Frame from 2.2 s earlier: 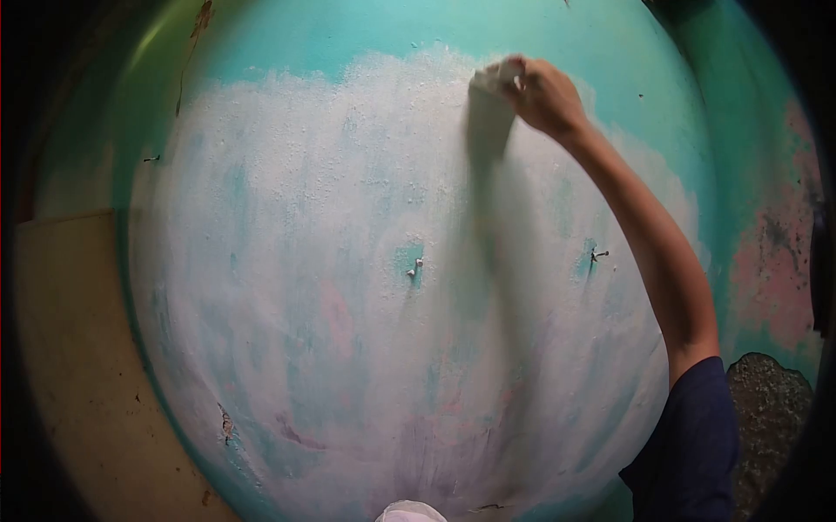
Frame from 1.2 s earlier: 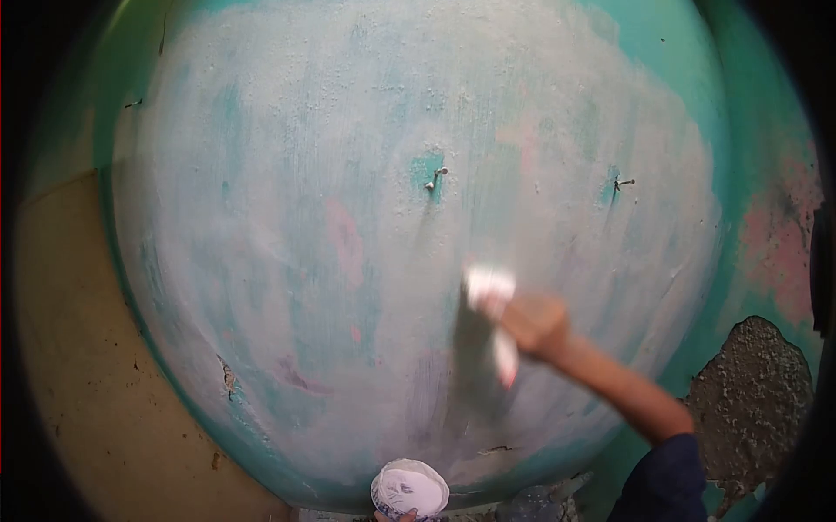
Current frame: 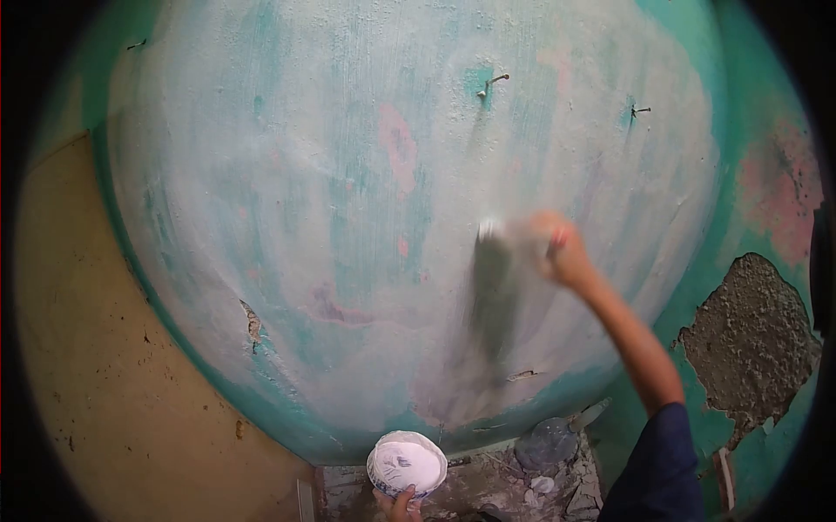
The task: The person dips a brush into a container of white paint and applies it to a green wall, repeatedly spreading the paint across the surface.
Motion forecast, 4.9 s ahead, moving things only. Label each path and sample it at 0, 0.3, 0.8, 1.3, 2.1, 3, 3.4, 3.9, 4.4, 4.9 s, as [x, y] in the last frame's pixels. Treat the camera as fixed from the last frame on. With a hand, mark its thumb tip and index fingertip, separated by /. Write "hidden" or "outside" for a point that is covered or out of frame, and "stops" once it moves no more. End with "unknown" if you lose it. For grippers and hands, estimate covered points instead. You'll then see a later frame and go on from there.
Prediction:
white paintbrush with red tip: [517, 235] [511, 191] [495, 238] [454, 358] [483, 435] [496, 444] [485, 444] [504, 438] [496, 444] [489, 445]
round white paint container: [406, 466] [410, 469] [407, 472] [399, 473] [410, 441] [433, 449] [437, 453] [438, 449] [439, 452] [435, 455]
left hand: [414, 500]/[408, 484] [415, 506]/[407, 489] [414, 503]/[392, 486] [407, 498]/[379, 483] [419, 478]/[389, 456] [446, 483]/[413, 465] [450, 489]/[415, 466] stops
right hand: [518, 253]/[512, 235] [517, 206]/[504, 183] [494, 260]/[485, 242] [460, 366]/[448, 351] [483, 430]/[485, 419] [494, 439]/[498, 433] [478, 445]/[481, 438] [510, 432]/[506, 426] [508, 438]/[504, 429] [502, 439]/[495, 431]

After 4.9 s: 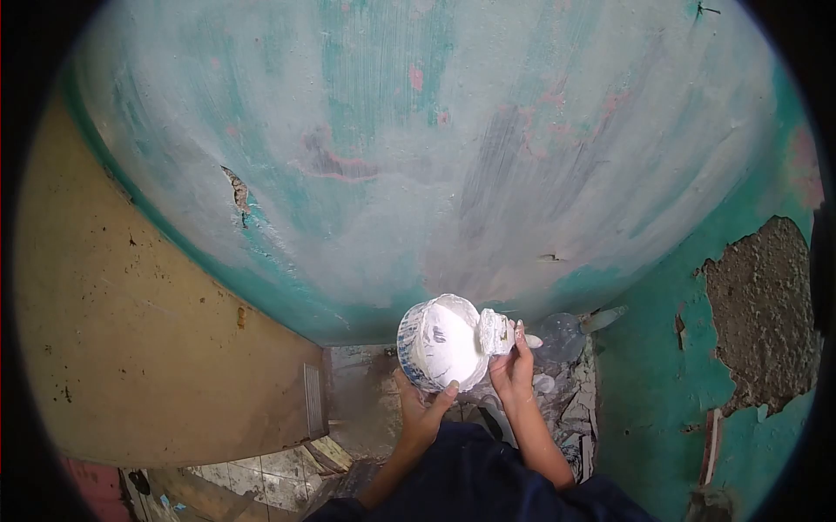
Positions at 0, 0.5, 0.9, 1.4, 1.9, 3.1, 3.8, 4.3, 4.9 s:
white paintbrush with red tip: [503, 335] [525, 323] [641, 236] hidden [700, 8] hidden hidden [650, 102] [585, 233]
round white paint container: [443, 343] [456, 343] [476, 328] [507, 303] [529, 294] [544, 286] [545, 297] [535, 304] [523, 311]
left hand: [454, 388]/[424, 357] [460, 388]/[428, 355] [476, 373]/[442, 340] [516, 339]/[477, 314] [529, 336]/[524, 321] [555, 284]/[529, 263] [552, 308]/[521, 291] [550, 330]/[513, 315] [539, 341]/[497, 329]
right hand: [518, 330]/[511, 320] [539, 322]/[529, 314] [654, 240]/[648, 216] unknown

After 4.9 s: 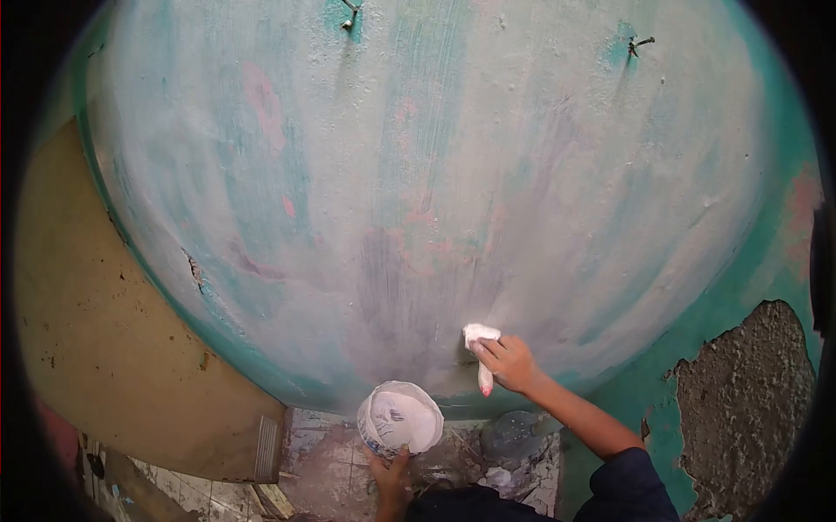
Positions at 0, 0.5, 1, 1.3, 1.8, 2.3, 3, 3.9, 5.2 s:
white paintbrush with red tip: [483, 352] [539, 239] [457, 370] [473, 339] [434, 377] [470, 249] [431, 270] [403, 237] [370, 373]
round white paint container: [400, 419] [381, 409] [347, 393] [342, 390] [332, 395] [329, 393] [321, 392] [312, 399] [281, 377]
left hand: [406, 451]/[374, 429] [378, 438]/[356, 416] [333, 421]/[322, 396] [323, 416]/[319, 391] [313, 416]/[309, 392] [310, 415]/[309, 392] [303, 414]/[301, 395] [298, 426]/[291, 400] [262, 394]/[266, 373]
right hand: [491, 353]/[478, 338] [540, 253]/[532, 226] [458, 379]/[454, 366] [475, 337]/[487, 335] [437, 372]/[445, 373] [471, 250]/[481, 252] [435, 261]/[445, 266] [402, 230]/[417, 236] [374, 365]/[380, 369]

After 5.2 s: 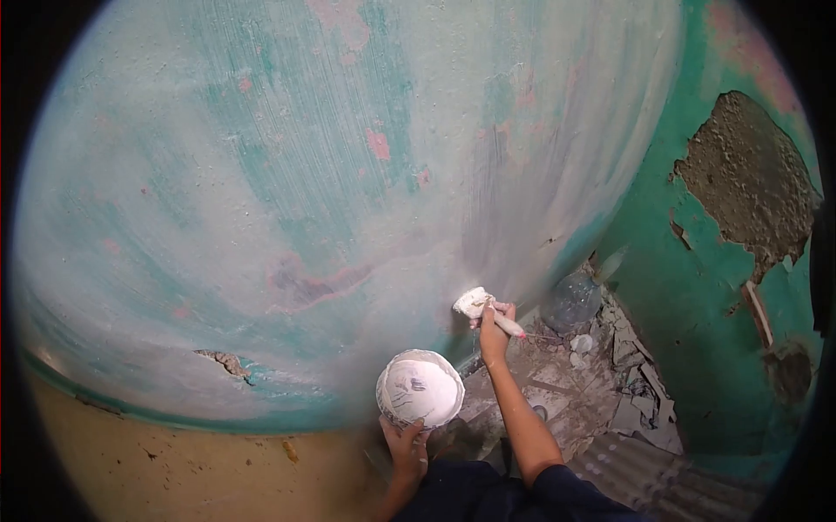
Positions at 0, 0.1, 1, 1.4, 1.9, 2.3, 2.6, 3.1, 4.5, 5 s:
white paintbrush with red tip: [489, 312] [487, 298] [489, 321] [564, 359] [621, 332] [656, 313] [649, 313] [650, 267] [654, 72] [659, 69]
round white paint container: [419, 390] [417, 390] [419, 388] [465, 369] [567, 338] [611, 322] [622, 316] [595, 298] [568, 269] [568, 271]
left hand: [421, 424]/[395, 402] [417, 424]/[393, 401] [413, 425]/[391, 397] [455, 410]/[432, 378] [572, 384]/[538, 352] [619, 360]/[587, 335] [629, 354]/[597, 327] [598, 335]/[568, 309] [574, 299]/[540, 279] [570, 293]/[537, 277]
right hand: [487, 302]/[493, 302] [486, 293]/[492, 290] [489, 316]/[495, 316] [567, 349]/[574, 345] [617, 331]/[621, 330] [663, 305]/[655, 298] [663, 305]/[647, 299] [657, 261]/[652, 258] [660, 68]/[659, 72] [657, 63]/[662, 65]

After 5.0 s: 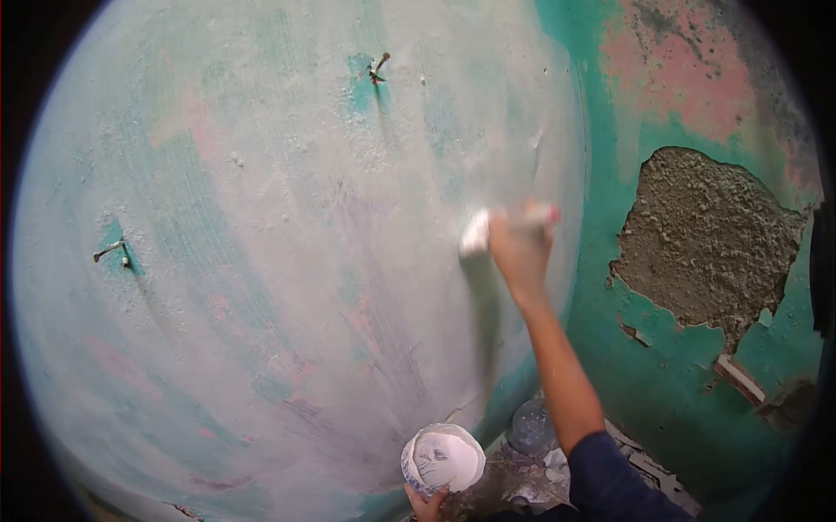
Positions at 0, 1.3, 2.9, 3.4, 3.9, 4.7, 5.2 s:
white paintbrush with red tip: [506, 224] [482, 146] hidden hidden [487, 160] [480, 116] [502, 361]
round white paint container: [443, 461] [460, 455] hidden hidden [440, 463] [457, 488] [474, 467]
left hand: [437, 484]/[413, 467] [461, 478]/[431, 470] unknown
right hand: [500, 219]/[512, 214] [488, 154]/[473, 133] unknown

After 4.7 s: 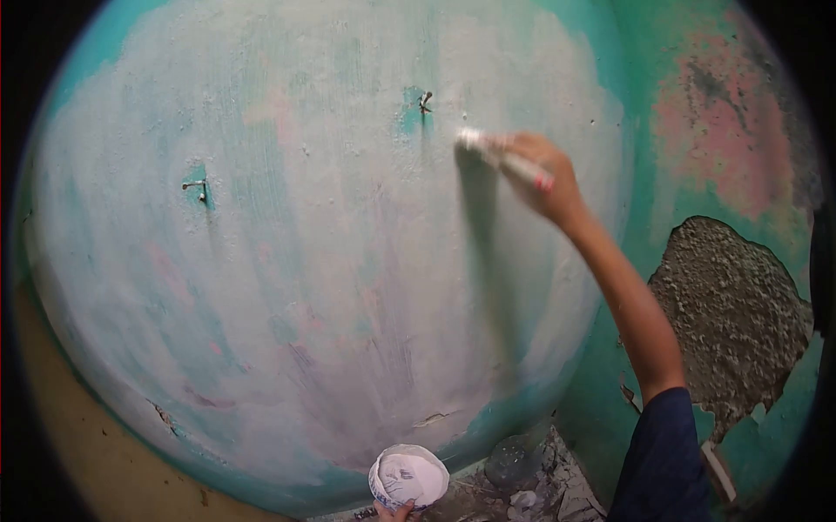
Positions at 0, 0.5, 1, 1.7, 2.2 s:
white paintbrush with red tip: [502, 155] [485, 374] [504, 422] [499, 426] [488, 429]
round white paint container: [409, 478] [429, 461] [442, 451] [431, 455] [415, 462]
left hand: [409, 503]/[383, 489] [436, 489]/[408, 479] [460, 481]/[422, 469] [451, 486]/[413, 471] [422, 497]/[391, 476]
right hand: [499, 176]/[486, 154] [486, 382]/[478, 368] [498, 420]/[497, 411] [498, 422]/[497, 415] [496, 422]/[490, 414]

